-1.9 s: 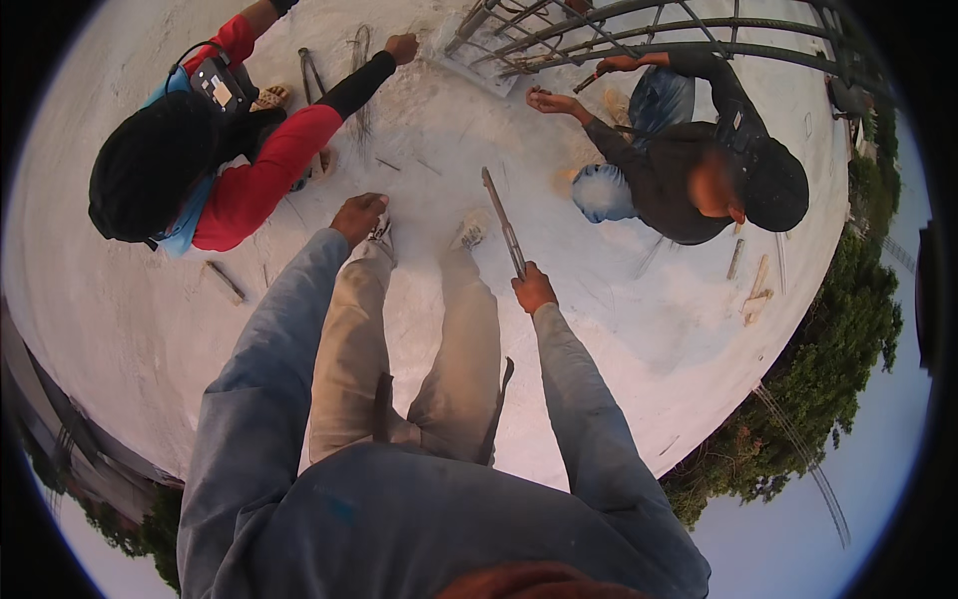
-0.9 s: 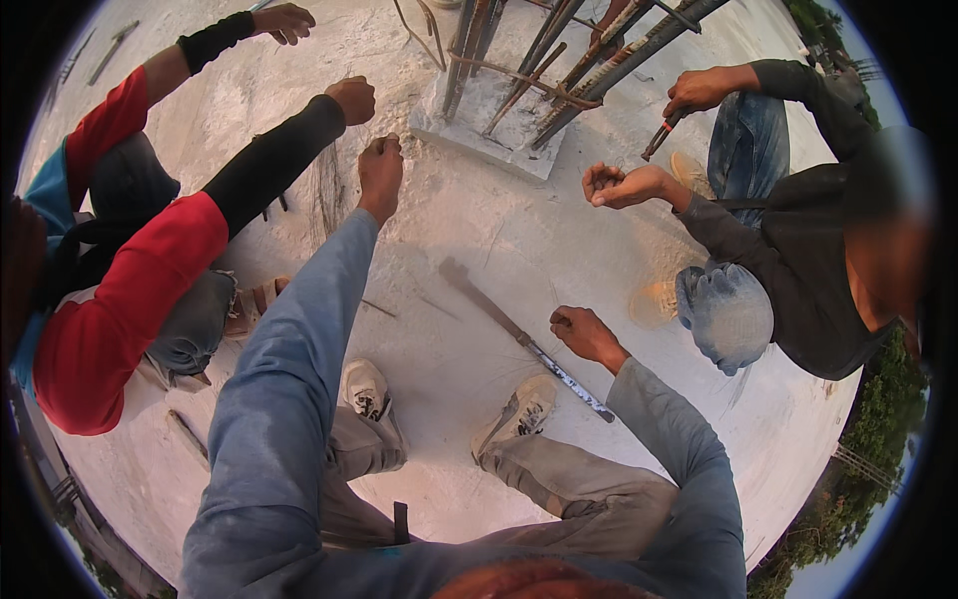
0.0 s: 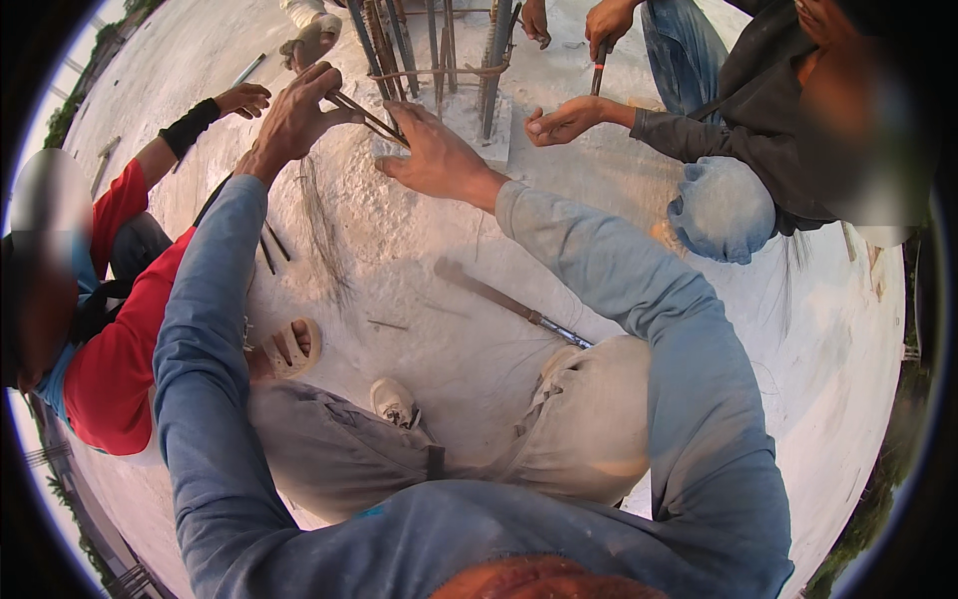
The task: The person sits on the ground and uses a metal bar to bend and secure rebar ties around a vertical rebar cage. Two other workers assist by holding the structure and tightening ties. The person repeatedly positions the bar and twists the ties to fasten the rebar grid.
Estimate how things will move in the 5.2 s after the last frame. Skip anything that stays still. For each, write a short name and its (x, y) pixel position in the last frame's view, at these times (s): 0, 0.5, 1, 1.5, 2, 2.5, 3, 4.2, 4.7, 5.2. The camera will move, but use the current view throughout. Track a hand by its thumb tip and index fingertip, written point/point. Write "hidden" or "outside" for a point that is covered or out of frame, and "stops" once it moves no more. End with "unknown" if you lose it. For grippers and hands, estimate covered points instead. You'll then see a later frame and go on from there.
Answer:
rusty rectangular rebar stirrup: (368, 120) (402, 194) (374, 180) (355, 156) (407, 212) (456, 226) (473, 261) (544, 208) (519, 144) (499, 153)
left hand: (355, 113)/(337, 87) (361, 98)/(359, 87) (344, 94)/(353, 91) (349, 110)/(347, 109) (345, 99)/(344, 101) (387, 115)/(392, 116) (368, 157)/(377, 165) (438, 144)/(448, 143) (444, 131)/(450, 130) (410, 144)/(419, 143)
right hand: (378, 164)/(393, 114) (350, 133)/(351, 159) (342, 130)/(350, 160) (322, 146)/(340, 163) (343, 179)/(354, 198) (452, 163)/(456, 212) (535, 140)/(537, 159) (556, 71)/(564, 69) (546, 50)/(536, 44) (535, 14)/(521, 12)

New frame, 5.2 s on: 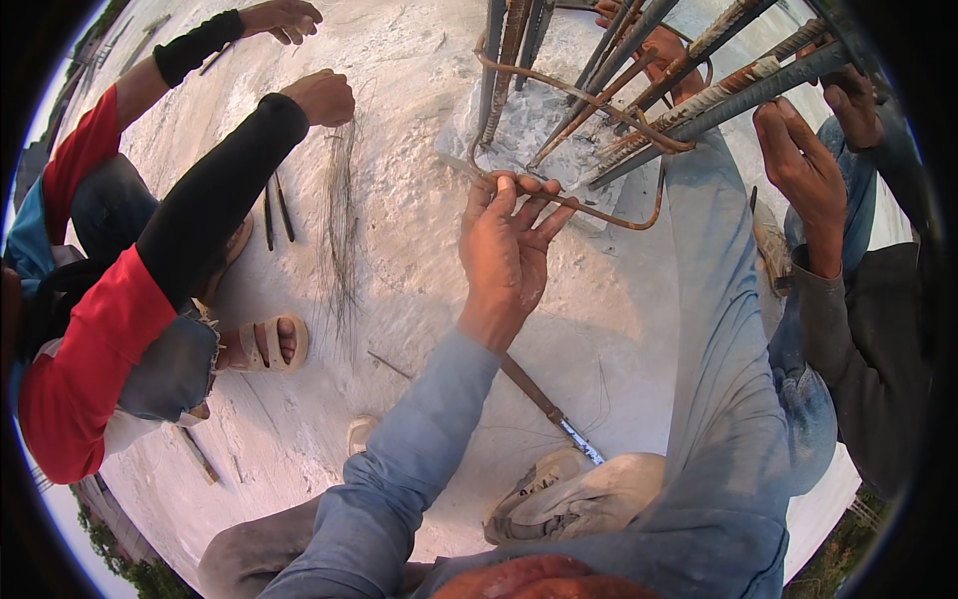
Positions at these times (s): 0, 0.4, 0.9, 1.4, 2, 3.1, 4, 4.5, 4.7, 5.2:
metal rebar bending bar: (551, 412) (551, 412) (551, 412) (551, 412) (551, 412) (564, 413) (658, 417) (613, 392) (612, 401) (612, 401)
rusty rectangular rebar stirrup: (599, 210) (625, 227) (571, 229) (565, 231) (560, 216) (589, 214) (579, 217) (561, 214) (557, 221) (547, 216)
left hand: (500, 178)/(515, 182) (518, 216)/(556, 234) (447, 163)/(475, 187) (442, 159)/(478, 182) (495, 212)/(555, 246) (502, 192)/(558, 232) (511, 201)/(568, 238) (496, 202)/(553, 241) (492, 204)/(550, 244) (486, 197)/(545, 240)
right hand: (733, 73)/(713, 57) (667, 97)/(658, 90) (672, 144)/(655, 148) (679, 144)/(660, 147) (678, 152)/(659, 152) (564, 420)/(571, 406) (663, 389)/(653, 413) (627, 379)/(630, 391) (677, 267)/(657, 273) (679, 151)/(671, 169)

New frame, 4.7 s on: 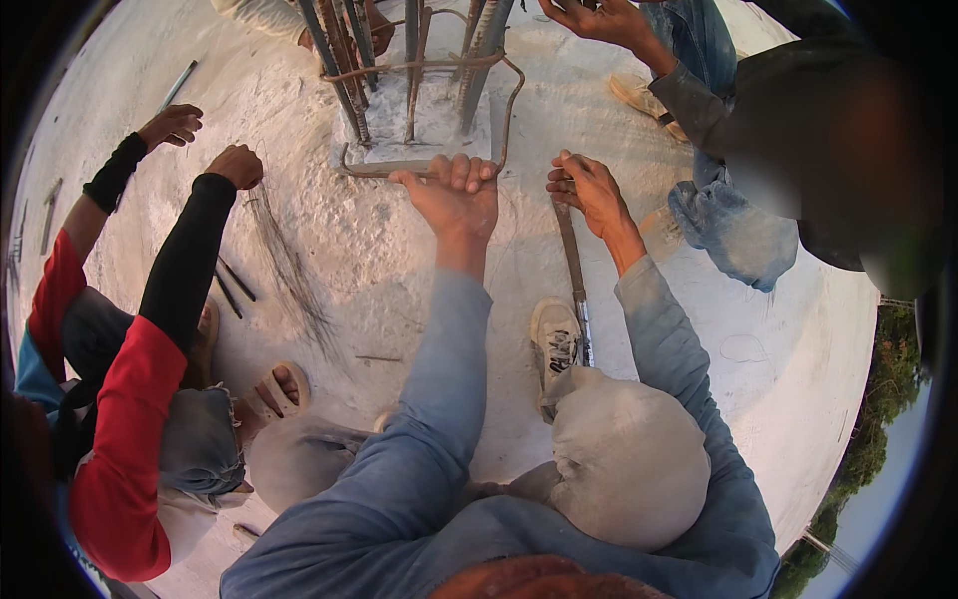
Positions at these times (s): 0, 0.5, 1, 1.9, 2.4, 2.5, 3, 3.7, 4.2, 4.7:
rusty rectangular rebar stirrup: (442, 165) (441, 170) (443, 171) (489, 142) (524, 138) (522, 139) (521, 143) (532, 126) stops
left hand: (388, 180)/(443, 183) (380, 177)/(437, 181) (395, 180)/(448, 187) (502, 140)/(522, 136) (568, 188)/(579, 192) (557, 198)/(566, 199) (458, 216)/(458, 204) (513, 163)/(512, 159) (535, 151)/(535, 155) (518, 161)/(524, 141)
right hand: (564, 154)/(554, 169) (517, 67)/(515, 83) (529, 70)/(525, 83) (535, 79)/(523, 79) (556, 88)/(546, 81) (556, 87)/(546, 80) (561, 94)/(547, 81) (551, 102)/(540, 89) (562, 94)/(548, 80) (560, 87)/(539, 83)

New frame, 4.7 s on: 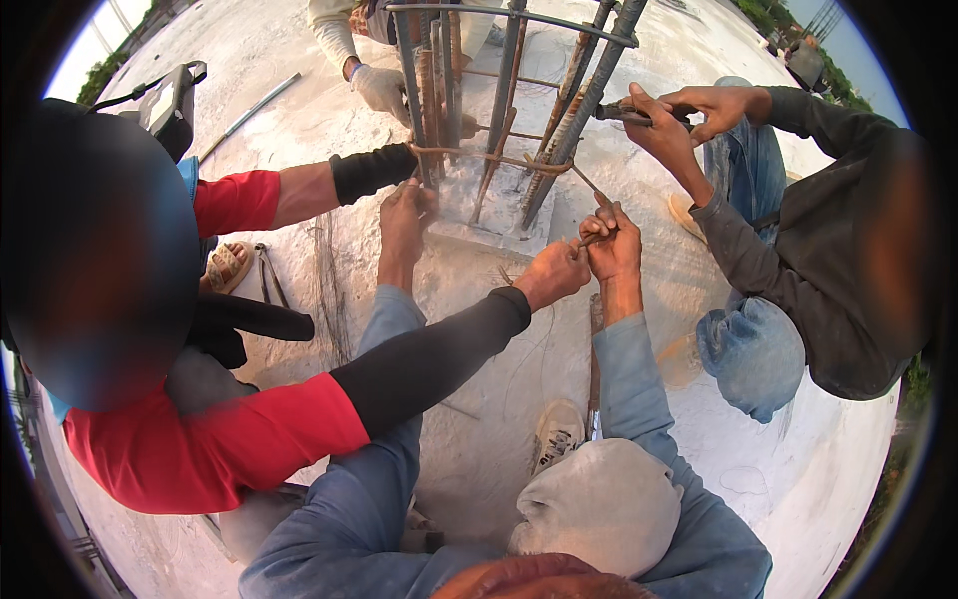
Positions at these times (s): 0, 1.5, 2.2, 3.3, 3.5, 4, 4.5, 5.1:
rusty rectangular rebar stirrup: (587, 240) (550, 240) (531, 228) stops
left hand: (565, 265)/(574, 247) (502, 245)/(494, 243) (528, 244)/(524, 240) (525, 294)/(528, 306) (547, 284)/(546, 295) (584, 286)/(581, 292) (582, 287)/(582, 294) (554, 240)/(563, 247)
right hand: (617, 201)/(599, 194) (580, 225)/(569, 228) (592, 295)/(582, 288) (541, 385)/(541, 380) (541, 382)/(541, 376) (587, 398)/(593, 389) (585, 443)/(595, 432) (583, 432)/(594, 419)

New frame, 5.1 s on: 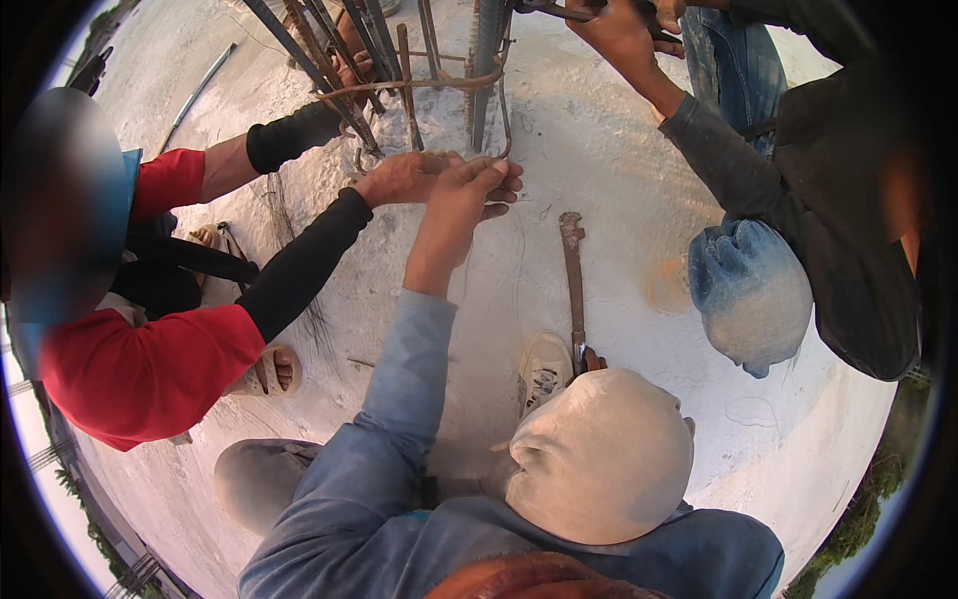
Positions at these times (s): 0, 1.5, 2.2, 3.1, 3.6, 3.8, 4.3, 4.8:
metal rebar bending bar: (578, 335) (609, 216) (593, 194) (592, 185) (608, 156) (616, 151) (620, 134) (609, 144)
left hand: (496, 160)/(512, 166) (565, 176)/(557, 186) (584, 168)/(591, 185) (578, 158)/(588, 173) (577, 122)/(595, 137) (581, 118)/(600, 129) (581, 107)/(598, 113) (579, 114)/(598, 126)
right hand: (572, 363)/(583, 348) (612, 255)/(620, 255) (607, 244)/(615, 237) (608, 236)/(614, 223) (628, 194)/(632, 174) (638, 186)/(639, 164) (652, 168)/(660, 157) (686, 222)/(700, 242)

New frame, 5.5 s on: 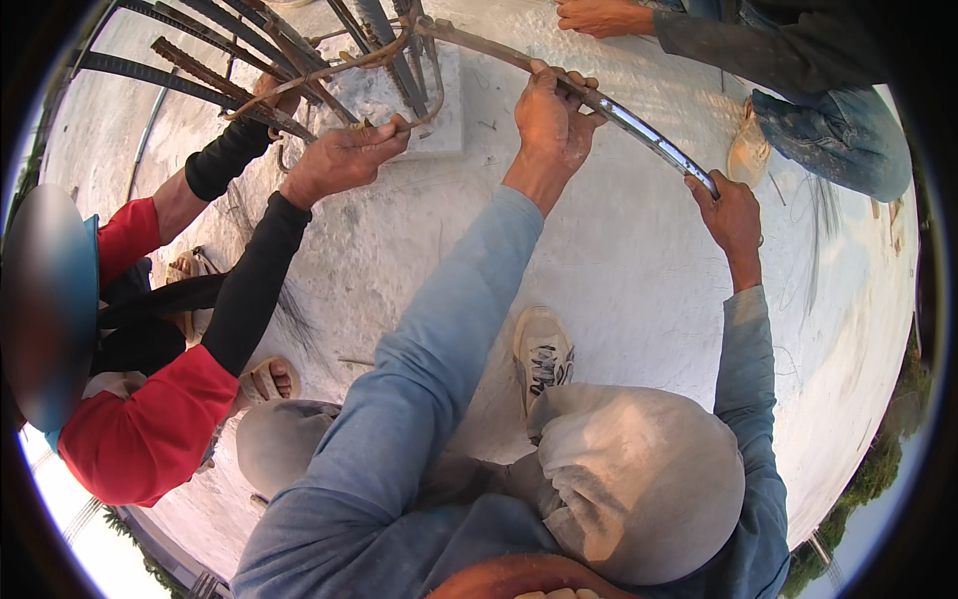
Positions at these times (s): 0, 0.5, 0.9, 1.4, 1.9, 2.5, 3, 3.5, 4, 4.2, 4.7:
metal rebar bending bar: (590, 97) (591, 105) (607, 106) (603, 114) (580, 122) (574, 126) (593, 126) (559, 160) (592, 159) (588, 184) (614, 264)
rusty rectangular rebar stirrup: (392, 127) (392, 127) (392, 127) (392, 127) (392, 127) (392, 127) (392, 127) (392, 127) (392, 127) (379, 149) (386, 143)
left hand: (533, 68)/(566, 76) (529, 62)/(562, 77) (555, 44)/(573, 60) (560, 60)/(569, 65) (556, 64)/(561, 70) (551, 71)/(550, 78) (566, 78)/(564, 82) (543, 104)/(538, 109) (465, 122)/(491, 125) (395, 134)/(418, 137) (352, 161)/(366, 157)
right hand: (686, 178)/(712, 194) (688, 207)/(714, 226) (696, 216)/(723, 238) (686, 234)/(713, 261) (662, 259)/(689, 295) (662, 252)/(688, 277) (685, 226)/(708, 245) (621, 278)/(643, 306) (655, 273)/(675, 307) (649, 296)/(663, 325) (652, 354)/(659, 374)

